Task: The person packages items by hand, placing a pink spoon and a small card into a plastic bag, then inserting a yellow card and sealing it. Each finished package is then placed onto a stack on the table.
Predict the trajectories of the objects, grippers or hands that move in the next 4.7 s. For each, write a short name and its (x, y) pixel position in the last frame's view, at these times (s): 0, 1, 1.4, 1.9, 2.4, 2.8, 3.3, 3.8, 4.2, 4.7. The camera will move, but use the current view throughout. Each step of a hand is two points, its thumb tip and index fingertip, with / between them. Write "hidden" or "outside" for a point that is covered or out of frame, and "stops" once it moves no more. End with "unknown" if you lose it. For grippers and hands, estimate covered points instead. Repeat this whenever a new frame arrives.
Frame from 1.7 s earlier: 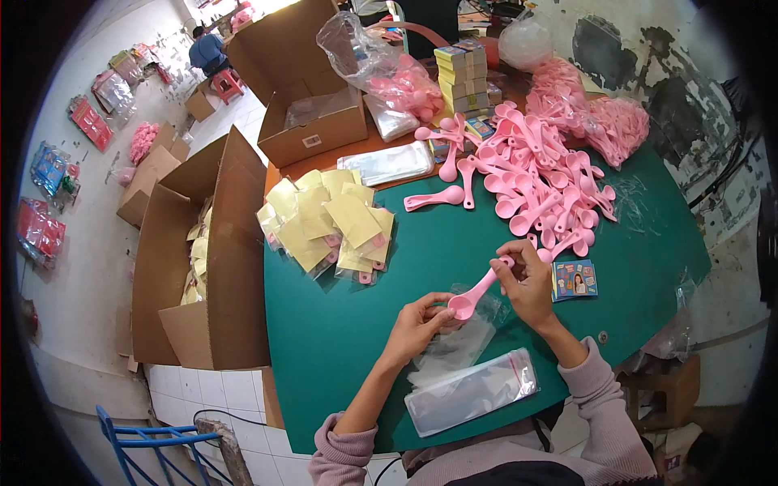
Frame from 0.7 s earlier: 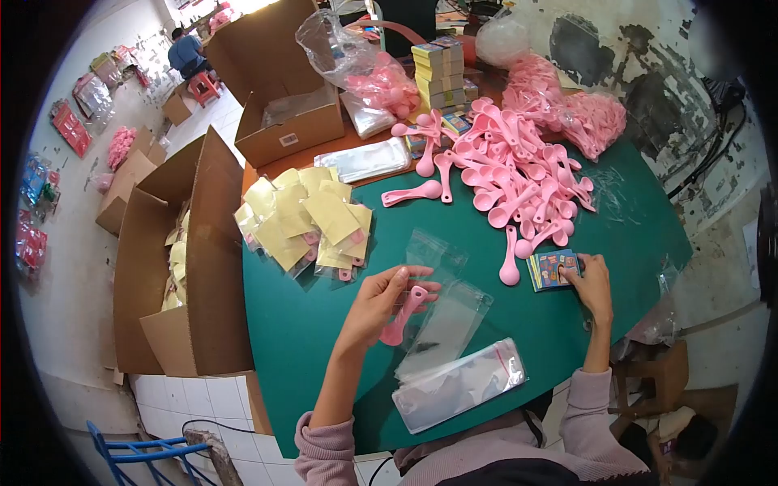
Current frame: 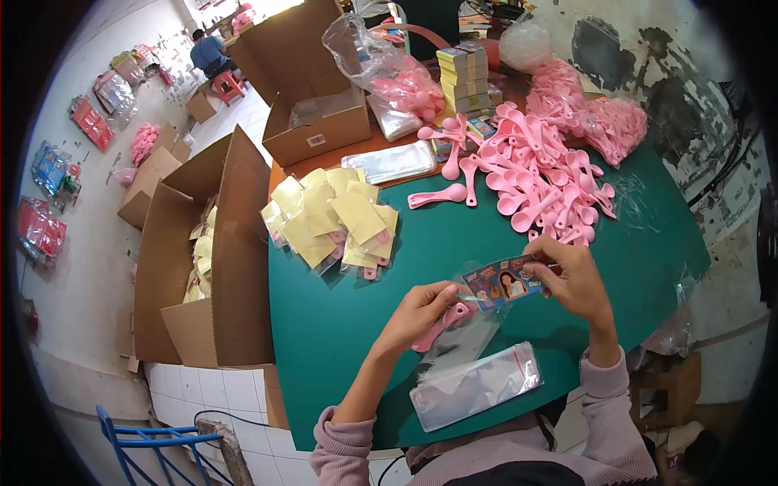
pink plastic spoon: (440, 327) (437, 333) (434, 329) (435, 330) (440, 338) (458, 293) (455, 287) (451, 282) (449, 278) (456, 278)
picture card with yellow back: (503, 282) (473, 305) (453, 304) (460, 303) (459, 309) (456, 280) (437, 251) stops
clear plastic bag: (449, 312) (449, 321) (453, 313) (455, 311) (452, 324) (466, 285) (440, 262) stops
left hand: (455, 285)/(469, 296) (455, 295)/(462, 301) (450, 291)/(458, 293) (451, 290)/(462, 294) (460, 307)/(444, 268) (426, 302)/(428, 267) (432, 295)/(452, 309) (434, 298)/(443, 295) (432, 302)/(419, 284) (440, 302)/(445, 294)
right hand: (529, 264)/(529, 257) (478, 297)/(475, 293) (496, 271)/(490, 261) (500, 245)/(495, 241) (470, 312)/(470, 303) (485, 281)/(490, 275) (461, 314)/(453, 295) (456, 321)/(458, 309) (499, 327)/(502, 317) (555, 244)/(549, 219)

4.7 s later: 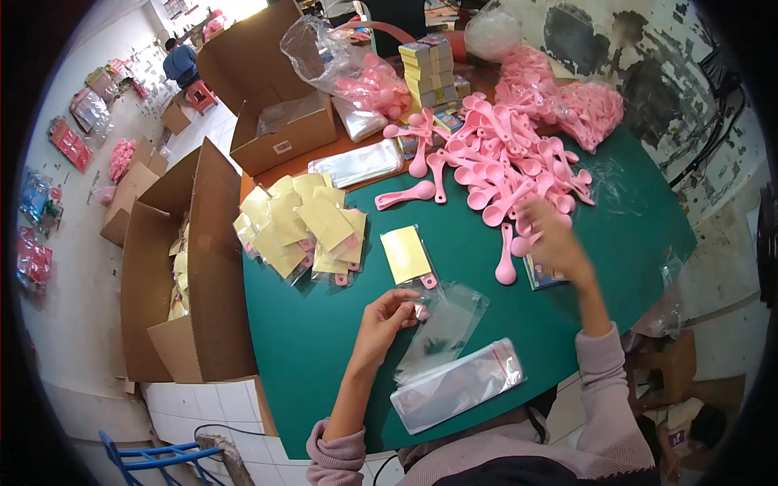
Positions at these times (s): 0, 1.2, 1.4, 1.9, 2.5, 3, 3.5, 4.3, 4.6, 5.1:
pink plastic spoon: (427, 278) (434, 285) (435, 284) (360, 249) (327, 240) stops
pink plastic spoon: (406, 194) (406, 194) (406, 194) (406, 194) (459, 210) (466, 275) (470, 272) (425, 323) (414, 318) (431, 330)
picture card with yellow back: (406, 254) (407, 264) (410, 263) (329, 224) (299, 223) stops
picture card with yellow back: (548, 271) (548, 271) (548, 271) (548, 271) (548, 271) (548, 271) (548, 271) (548, 271) (554, 264) (567, 260)
clear plastic bag: (411, 266) (411, 270) (413, 269) (334, 230) (303, 227) stops
clear plastic bag: (444, 329) (444, 329) (444, 329) (444, 329) (442, 326) (430, 331) (427, 330) (427, 312) (415, 295) (441, 308)
left hand: (411, 304)/(417, 295) (413, 304)/(405, 306) (411, 300)/(400, 302) (346, 271)/(332, 244) (432, 323)/(429, 297) (424, 324)/(422, 308) (424, 312)/(415, 295) (432, 285)/(459, 289) (396, 276)/(428, 278) (441, 289)/(459, 294)
right hand: (528, 237)/(520, 212) (435, 278)/(442, 281) (436, 276)/(445, 273) (407, 231)/(402, 206) (466, 204)/(459, 197) (471, 260)/(468, 248) (491, 258)/(498, 240) (480, 323)/(448, 289) (566, 260)/(579, 241) (590, 247)/(592, 239)

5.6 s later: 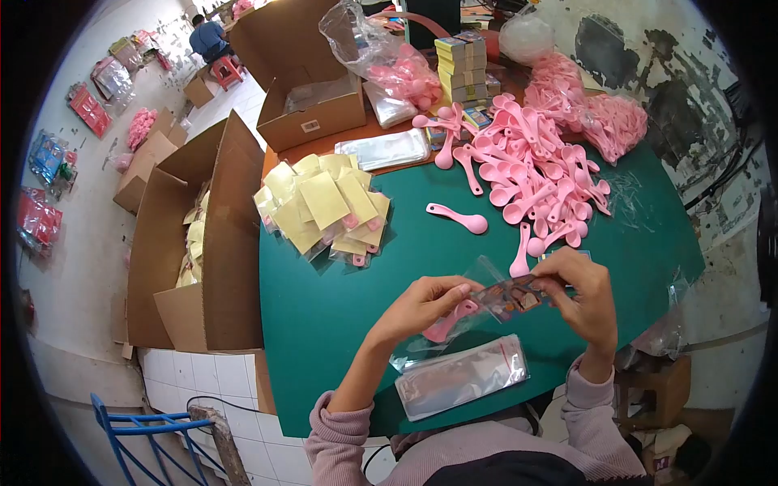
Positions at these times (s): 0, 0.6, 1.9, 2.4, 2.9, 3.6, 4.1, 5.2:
pink plastic spoon: (449, 321) (451, 330) (452, 343) (449, 344) (444, 339) (445, 341) (447, 315) (447, 277)
picture card with yellow back: (509, 295) (503, 305) (501, 322) (496, 311) (492, 308) (473, 316) (442, 298) (422, 245)
clear plastic bag: (466, 303) (456, 316) (452, 328) (450, 329) (451, 324) (450, 329) (451, 303) (424, 263)
left hand: (470, 285)/(482, 294) (474, 306)/(478, 307) (484, 323)/(488, 322) (482, 314)/(482, 328) (473, 303)/(477, 319) (481, 315)/(470, 268) (425, 316)/(431, 290) (426, 313)/(417, 285)
right hand: (543, 274)/(545, 270) (527, 294)/(529, 284) (529, 309)/(528, 299) (528, 294)/(530, 284) (532, 297)/(530, 286) (490, 316)/(482, 304) (475, 295)/(481, 290) (449, 289)/(448, 277)

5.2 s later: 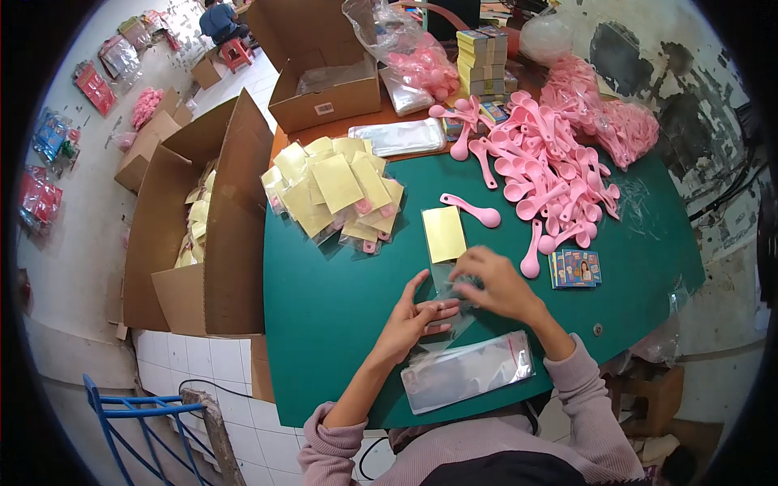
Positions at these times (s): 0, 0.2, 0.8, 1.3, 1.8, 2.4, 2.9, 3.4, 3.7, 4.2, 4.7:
pink plastic spoon: (465, 267) (465, 261) (465, 276) (483, 275) (473, 268) (469, 258) (472, 267) (390, 205) stops
pink plastic spoon: (472, 209) (472, 209) (472, 209) (472, 209) (472, 209) (472, 209) (472, 209) (464, 214) (494, 227) (484, 240) (464, 271)
picture card with yellow back: (444, 233) (445, 235) (446, 248) (450, 252) (447, 255) (443, 252) (444, 252) (365, 184) stops
clear plastic bag: (446, 252) (450, 251) (454, 262) (470, 263) (457, 250) (452, 236) (456, 244) (373, 189) stops
clear plastic bag: (446, 325) (446, 325) (446, 325) (446, 325) (446, 325) (446, 325) (446, 325) (460, 299) (450, 306) (444, 306) (450, 292)
left hand: (437, 305)/(428, 275) (434, 303)/(428, 277) (433, 296)/(435, 273) (446, 299)/(456, 295) (445, 309)/(444, 295) (440, 294)/(431, 289) (439, 294)/(434, 273) (452, 300)/(443, 268) (449, 293)/(453, 269) (451, 284)/(448, 282) (453, 270)/(461, 266)
right hand: (462, 281)/(462, 269) (452, 311)/(453, 299) (515, 308)/(519, 300) (530, 281)/(530, 244) (472, 300)/(474, 288) (469, 279)/(473, 276) (469, 282)/(466, 268) (457, 220)/(458, 207) (500, 212)/(502, 194) (511, 219)/(507, 213) (484, 242)/(490, 227)

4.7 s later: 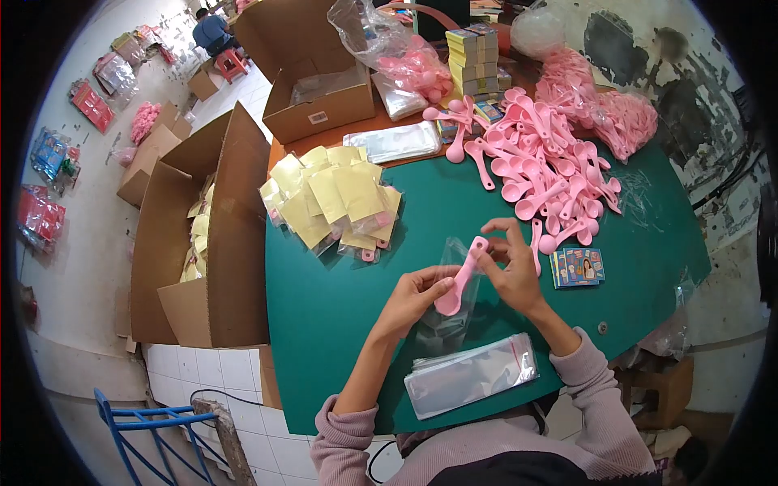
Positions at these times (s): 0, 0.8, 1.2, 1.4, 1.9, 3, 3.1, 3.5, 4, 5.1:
pink plastic spoon: (462, 277) (430, 321) (433, 324) (438, 326) (451, 341) (443, 348) (455, 334) (458, 321) hidden hidden
picture card with yellow back: (585, 265) (579, 265) (591, 260) (532, 265) (491, 318) (476, 329) (470, 320) (459, 307) (437, 264) (447, 236)
clear plastic bag: (450, 298) (454, 297) (459, 300) (463, 309) (462, 335) (455, 341) (463, 332) (465, 316) (448, 281) (449, 250)
left hand: (451, 276)/(459, 271) (452, 282)/(466, 286) (457, 282)/(470, 288) (466, 287)/(479, 297) (485, 318)/(492, 308) (480, 326)/(465, 281) (459, 333)/(457, 285) (435, 324)/(442, 303) (434, 278)/(442, 274) (429, 293)/(425, 269)
right hand: (480, 247)/(486, 232) (586, 252)/(597, 236) (608, 256)/(613, 253) (556, 266)/(559, 258) (500, 326)/(504, 314) (483, 333)/(476, 322) (489, 317)/(486, 309) (496, 313)/(487, 304) (477, 295)/(469, 274) (446, 309)/(448, 297)

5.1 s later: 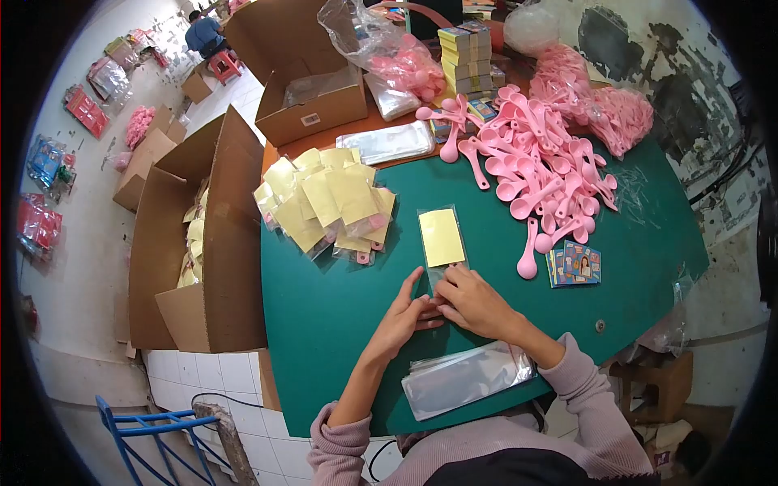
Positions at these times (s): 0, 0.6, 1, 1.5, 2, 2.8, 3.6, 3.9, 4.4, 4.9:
pink plastic spoon: hidden (462, 273) (461, 280) (471, 284) (470, 286) (348, 210) stops
pink plastic spoon: (529, 252) (529, 252) (529, 252) (529, 252) (529, 252) (529, 248) (507, 270) (497, 274) (487, 283) (483, 284)
picture card with yellow back: (441, 237) (445, 247) (446, 253) (451, 256) (450, 254) (314, 207) (313, 216) stops
clear plastic bag: (444, 252) (452, 268) (450, 268) (456, 268) (453, 259) (323, 212) (319, 218) stops
clear plastic bag: hidden hidden hidden hidden (468, 372) (468, 372) (458, 337) (456, 344) (452, 343) (458, 331)
left hand: (424, 295)/(420, 270) (439, 298)/(448, 289) (439, 297)/(451, 297) (449, 308)/(446, 299) (445, 289)/(435, 284) (375, 258)/(361, 237) (463, 318)/(456, 314) (461, 314)/(459, 306) (458, 310)/(462, 295) (456, 303)/(459, 288)
right hand: (442, 310)/(443, 299) (551, 281)/(555, 274) (527, 276)/(525, 234) (478, 289)/(482, 283) (477, 276)/(479, 271) (524, 241)/(535, 215) (519, 247)/(519, 241) (519, 250)/(521, 238) (509, 260)/(511, 247) (506, 261)/(507, 249)

